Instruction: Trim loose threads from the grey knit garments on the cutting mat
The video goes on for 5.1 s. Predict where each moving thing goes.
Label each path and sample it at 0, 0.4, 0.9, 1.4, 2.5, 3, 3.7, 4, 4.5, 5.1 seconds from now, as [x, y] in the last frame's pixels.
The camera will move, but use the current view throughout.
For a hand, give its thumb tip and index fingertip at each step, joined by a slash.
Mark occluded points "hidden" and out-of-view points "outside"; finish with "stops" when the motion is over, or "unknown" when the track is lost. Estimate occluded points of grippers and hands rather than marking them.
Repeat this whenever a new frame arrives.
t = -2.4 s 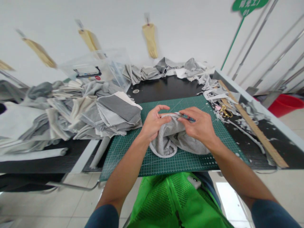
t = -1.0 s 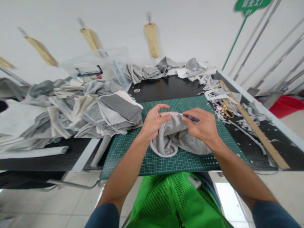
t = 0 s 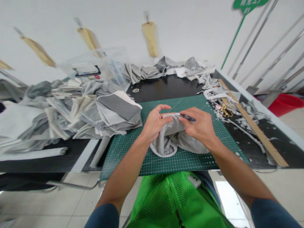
black-handled thread snips: [186, 117] [186, 117] [185, 117] [190, 116] [192, 112] [187, 116] stops
left hand: [177, 119]/[170, 109] [177, 118]/[171, 109] [177, 118]/[171, 109] [176, 118]/[171, 111] [162, 120]/[163, 109] [158, 119]/[161, 107] [159, 119]/[162, 107] [159, 119]/[162, 107] [161, 120]/[164, 108] [162, 121]/[165, 109]
right hand: [181, 118]/[178, 115] [181, 118]/[177, 115] [181, 118]/[177, 116] [178, 120]/[180, 117] [184, 113]/[184, 106] [181, 118]/[178, 114] stops

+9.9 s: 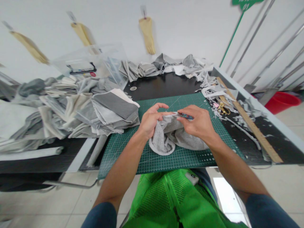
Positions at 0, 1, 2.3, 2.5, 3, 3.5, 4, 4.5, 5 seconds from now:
left hand: [163, 122]/[167, 108] [163, 121]/[167, 108] [170, 115]/[159, 114] [172, 117]/[164, 109] [170, 116]/[165, 108] stops

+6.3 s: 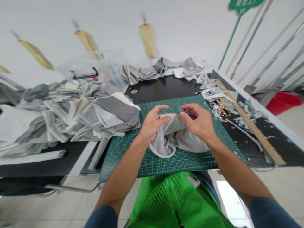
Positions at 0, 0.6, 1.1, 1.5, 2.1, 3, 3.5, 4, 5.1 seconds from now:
black-handled thread snips: [189, 113] [190, 114] [183, 116] [183, 116] [182, 117] [182, 117] [182, 117] [185, 115] [184, 115]
right hand: [181, 114]/[181, 109] [179, 117]/[181, 116] [178, 119]/[175, 114] [177, 119]/[175, 115] [178, 118]/[175, 115] [178, 119]/[175, 115] [178, 119]/[175, 116] [180, 117]/[177, 114] [180, 117]/[178, 114]

